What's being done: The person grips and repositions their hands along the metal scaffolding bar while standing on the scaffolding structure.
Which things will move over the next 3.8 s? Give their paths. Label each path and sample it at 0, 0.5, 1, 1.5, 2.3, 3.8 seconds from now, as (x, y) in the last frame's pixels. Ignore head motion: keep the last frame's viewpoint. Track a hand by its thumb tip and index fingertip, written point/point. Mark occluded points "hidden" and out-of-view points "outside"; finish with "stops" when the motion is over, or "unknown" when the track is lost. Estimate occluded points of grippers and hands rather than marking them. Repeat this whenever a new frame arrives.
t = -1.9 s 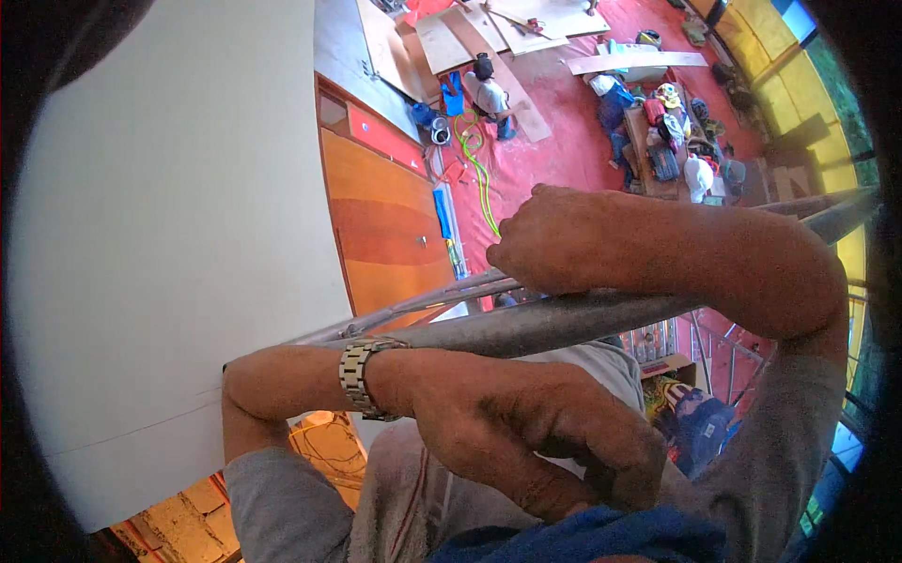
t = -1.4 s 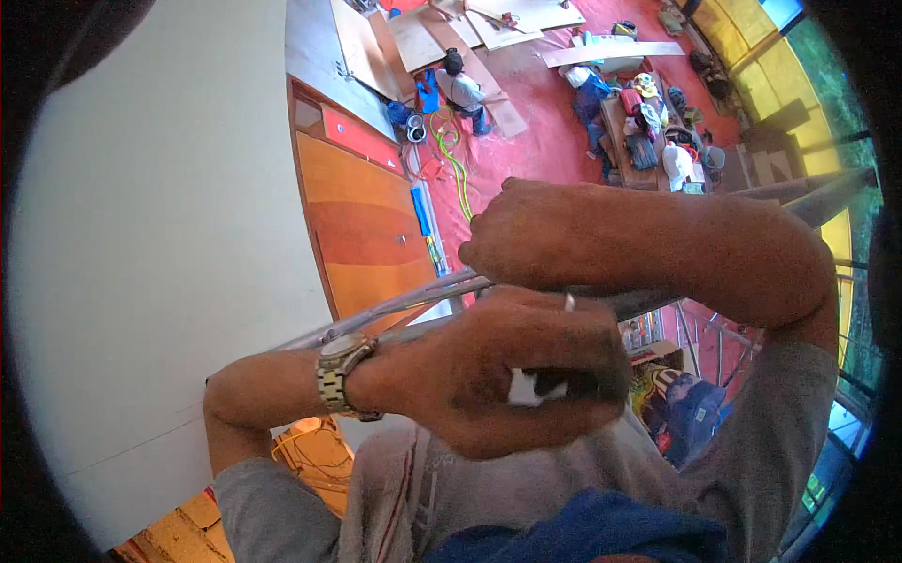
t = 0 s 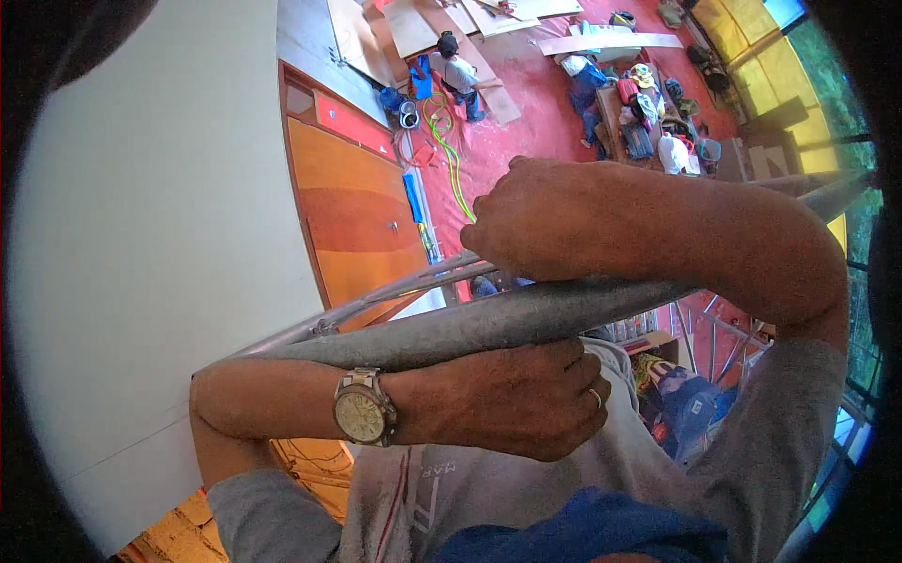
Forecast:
left hand: (559, 415)/(565, 396) (526, 392)/(528, 376) (515, 378)/(520, 363) (522, 380)/(530, 363) (521, 377)/(523, 363) (511, 372)/(519, 358)

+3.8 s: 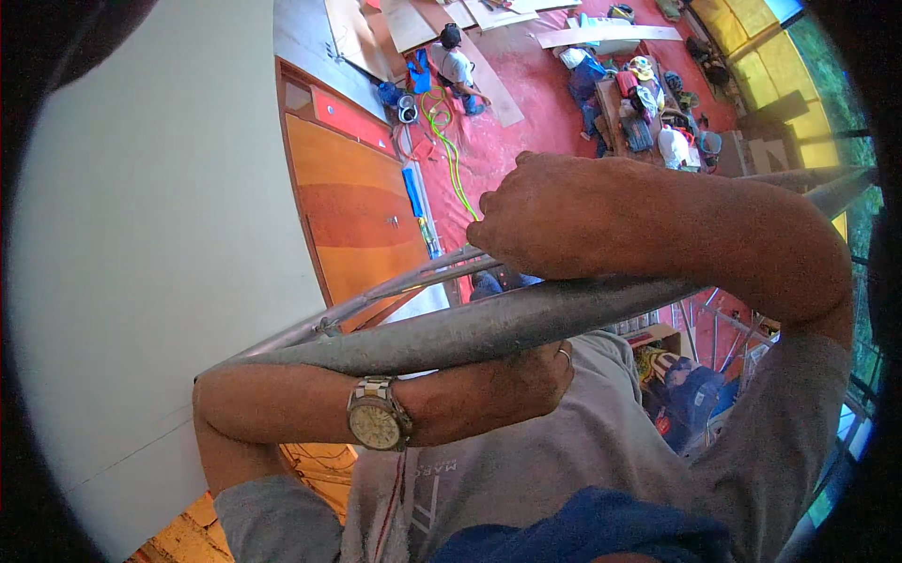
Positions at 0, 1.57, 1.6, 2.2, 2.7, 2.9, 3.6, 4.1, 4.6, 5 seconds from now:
right hand: (520, 254)/(514, 234) (525, 256)/(519, 236) (526, 256)/(520, 237) (522, 248)/(517, 236) (523, 259)/(516, 239) (521, 259)/(512, 238) (520, 236)/(516, 218) (522, 239)/(520, 222) (522, 248)/(517, 230) (527, 248)/(519, 236)

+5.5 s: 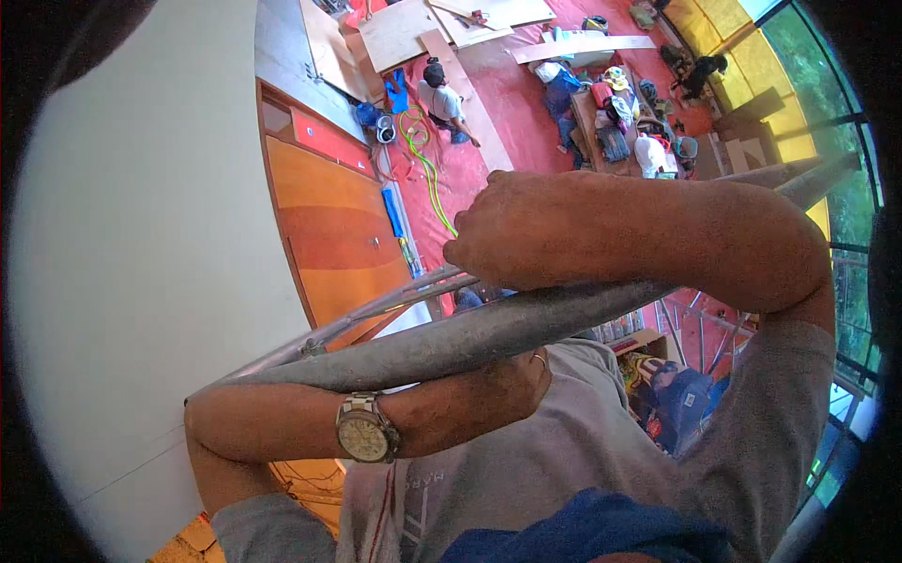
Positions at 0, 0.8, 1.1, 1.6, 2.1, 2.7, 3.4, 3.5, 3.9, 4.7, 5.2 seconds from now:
left hand: (512, 386)/(526, 362) (505, 383)/(519, 354) (506, 378)/(510, 363) (504, 381)/(513, 360) (506, 388)/(521, 364) (505, 380)/(513, 365) (502, 379)/(512, 359) (506, 385)/(518, 364) (507, 386)/(519, 361) (515, 394)/(525, 369) (563, 553)/(610, 526)

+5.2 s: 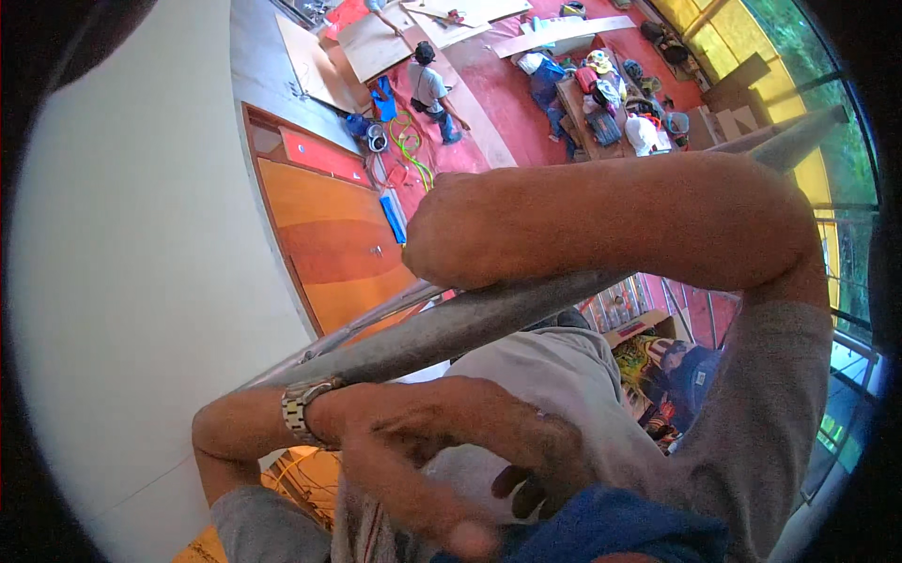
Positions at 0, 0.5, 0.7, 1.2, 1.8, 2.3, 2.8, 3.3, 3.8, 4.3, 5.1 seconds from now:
left hand: (503, 538)/(563, 515) (514, 543)/(563, 519) (525, 540)/(575, 514) (551, 531)/(581, 514) (574, 513)/(578, 505) (570, 515)/(586, 506) (539, 514)/(559, 512) (561, 527)/(586, 514) (557, 521)/(591, 501) (565, 515)/(592, 496) (573, 509)/(593, 494)
right hand: (476, 277)/(467, 259) (482, 292)/(474, 280) (482, 301)/(476, 290) (494, 304)/(487, 292) (511, 323)/(505, 310) (509, 329)/(505, 321) (515, 335)/(503, 323) (512, 344)/(502, 332) (508, 335)/(501, 326) (514, 328)/(508, 317) (518, 338)/(514, 329)

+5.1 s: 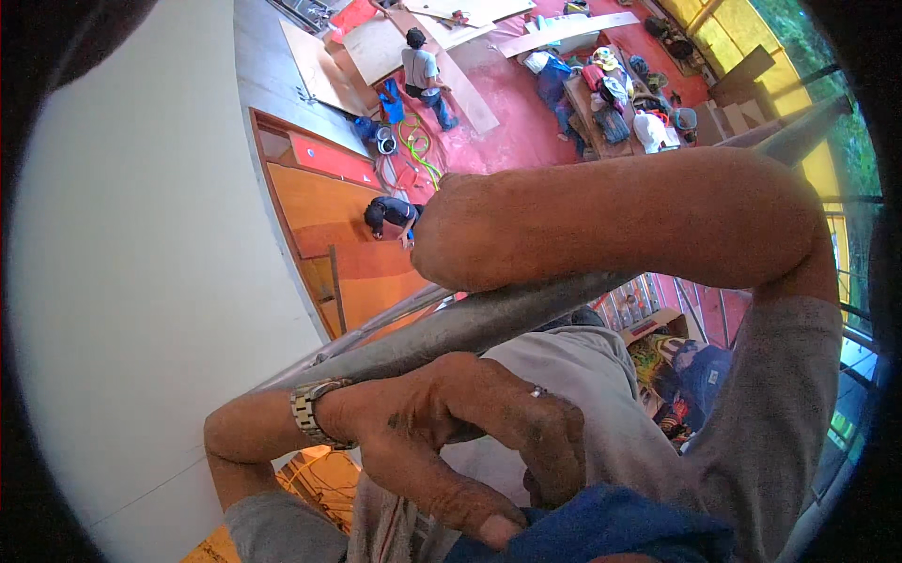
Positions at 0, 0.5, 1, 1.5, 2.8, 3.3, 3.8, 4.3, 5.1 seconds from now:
left hand: (486, 541)/(540, 518) (492, 544)/(560, 524) (491, 547)/(564, 523) (416, 552)/(521, 534) unknown
right hand: (469, 265)/(465, 253) (485, 279)/(476, 264) (472, 273)/(463, 257) (453, 233)/(448, 218) unknown

